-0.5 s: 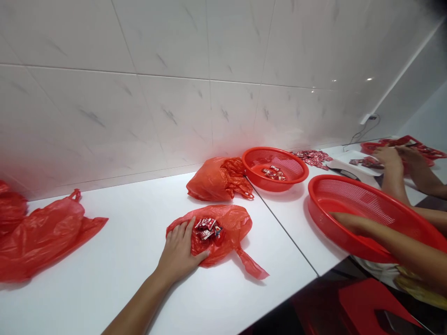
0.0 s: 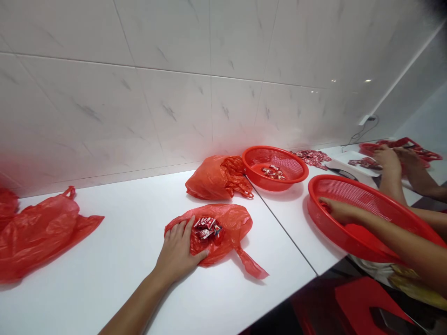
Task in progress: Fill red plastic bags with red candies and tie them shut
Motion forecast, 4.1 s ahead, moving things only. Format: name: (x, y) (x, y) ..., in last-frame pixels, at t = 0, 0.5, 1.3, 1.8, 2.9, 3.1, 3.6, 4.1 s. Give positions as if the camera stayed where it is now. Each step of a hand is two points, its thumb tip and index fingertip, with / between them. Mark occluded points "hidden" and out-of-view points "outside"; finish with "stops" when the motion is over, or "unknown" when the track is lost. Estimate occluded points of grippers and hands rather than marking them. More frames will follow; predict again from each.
red plastic bag: (214, 234) (215, 234) (197, 234) (201, 231) (205, 254) (207, 248) (207, 245) (191, 248)
handful of red wrapped candies: hidden (325, 186) (194, 231) hidden hidden hidden hidden hidden
left hand: (205, 248)/(194, 218) (205, 249)/(193, 220) (194, 242)/(187, 216) (172, 226)/(168, 221) (186, 198)/(187, 189) (182, 202)/(189, 193) (191, 206)/(183, 218) (187, 193)/(197, 198)

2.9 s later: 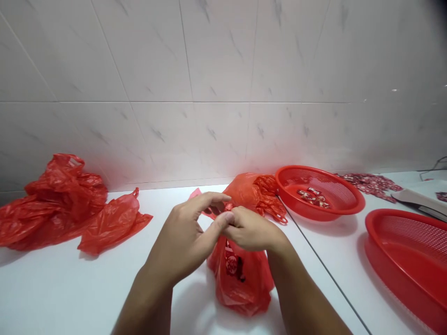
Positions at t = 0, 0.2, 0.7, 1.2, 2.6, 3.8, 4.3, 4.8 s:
red plastic bag: (241, 273) (243, 266) (244, 263) (227, 262) (235, 228) (205, 271) hidden hidden
left hand: (228, 211)/(228, 202) (223, 213)/(227, 205) (231, 219)/(222, 229) (227, 206)/(234, 212) (205, 210)/(204, 217) (196, 259)/(197, 260) unknown
right hand: (213, 231)/(219, 244) (225, 218)/(228, 241) (228, 234)/(230, 233) (227, 209)/(215, 214) (247, 210)/(254, 218) (231, 205)/(236, 211) (227, 220)/(225, 225) (228, 219)/(227, 220)

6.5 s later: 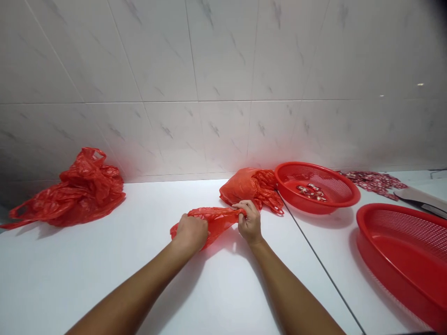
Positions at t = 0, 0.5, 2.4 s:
red plastic bag: (212, 224) (205, 225) (212, 240)
left hand: (212, 233)/(206, 235) (199, 244)/(178, 248) (214, 252)/(218, 233)
right hand: (241, 214)/(233, 208) (247, 214)/(244, 210) (207, 243)/(208, 234)

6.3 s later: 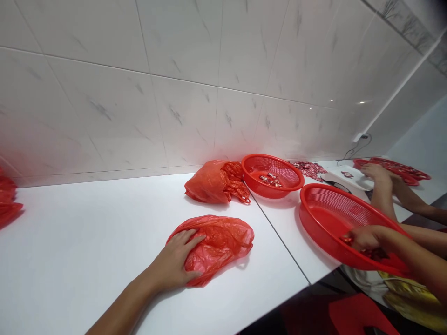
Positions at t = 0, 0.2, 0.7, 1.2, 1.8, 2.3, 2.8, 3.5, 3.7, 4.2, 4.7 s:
red plastic bag: (213, 247) (213, 247) (213, 247) (211, 247) (201, 242) (201, 241) (197, 235) (202, 245) (203, 249) stops
handful of red candy packets: (363, 246) (337, 225) hidden hidden (193, 252) (210, 225) (210, 224) (207, 232) (207, 235) (205, 239) (205, 239)
red candy packet with black character: hidden hidden hidden hidden hidden hidden (195, 223) (198, 240) stops
left hand: (198, 271)/(205, 236) (198, 271)/(204, 236) (196, 274)/(204, 238) (196, 276)/(202, 238) (192, 274)/(195, 235) (184, 272)/(191, 223) (189, 264)/(192, 220) (190, 284)/(191, 223) (194, 294)/(195, 226) (197, 293)/(203, 238) (195, 253)/(201, 234)
right hand: (360, 251)/(357, 249) (338, 232)/(336, 232) unknown

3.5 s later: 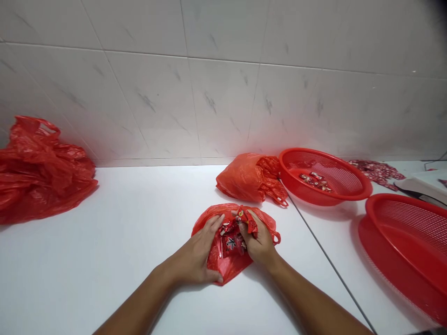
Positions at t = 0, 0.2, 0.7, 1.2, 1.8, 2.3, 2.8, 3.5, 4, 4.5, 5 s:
red plastic bag: (232, 242) (234, 247) (234, 249) (234, 248) (234, 241) (228, 231) (232, 237) (234, 231) stops
handful of red candy packets: (239, 231) (239, 234) (236, 238) (236, 237) (230, 236) (228, 228) (229, 234) (230, 220) stops
red candy packet with black character: (231, 244) (231, 244) (231, 244) (231, 244) (231, 244) (234, 247) (235, 249) (231, 234) (233, 239) (234, 237) (235, 235)
left hand: (219, 279)/(222, 217) (223, 291)/(226, 221) (226, 292)/(233, 234) (224, 249)/(231, 230) (198, 243)/(218, 219) (186, 226)/(202, 214) (219, 249)/(230, 247) (227, 244)/(218, 252) (225, 252)/(219, 256) (207, 237)/(208, 249) (205, 226)/(205, 234)
right hand: (238, 225)/(230, 218) (241, 227)/(236, 224) (243, 230)/(233, 215) (243, 227)/(235, 219) (238, 223)/(235, 209) (255, 226)/(247, 211) (241, 260)/(236, 246) (236, 230)/(239, 236) (241, 233)/(244, 244) (243, 231)/(245, 242) (245, 228)/(247, 240)

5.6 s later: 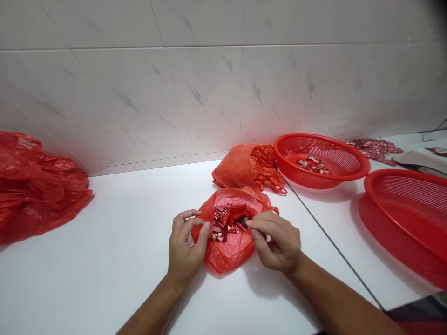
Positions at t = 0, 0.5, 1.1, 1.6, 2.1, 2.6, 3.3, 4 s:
red plastic bag: (230, 228) (231, 227) (229, 227) (218, 221) (217, 225) (227, 217) (219, 222) (224, 233)
handful of red candy packets: (228, 222) (228, 222) (228, 222) (228, 220) (225, 221) (222, 219) (217, 216) hidden
left hand: (205, 224)/(207, 227) (212, 236)/(207, 225) (201, 237)/(198, 235) (181, 211)/(192, 216) (174, 210)/(189, 202) (203, 178)/(214, 172) (184, 174)/(187, 174) (166, 154)/(173, 152)
right hand: (254, 228)/(246, 223) (249, 208)/(258, 202) (250, 208)/(256, 212) (248, 212)/(252, 221) (249, 218)/(262, 193) (262, 206)/(272, 183) (279, 187)/(272, 169) (233, 169)/(224, 150)

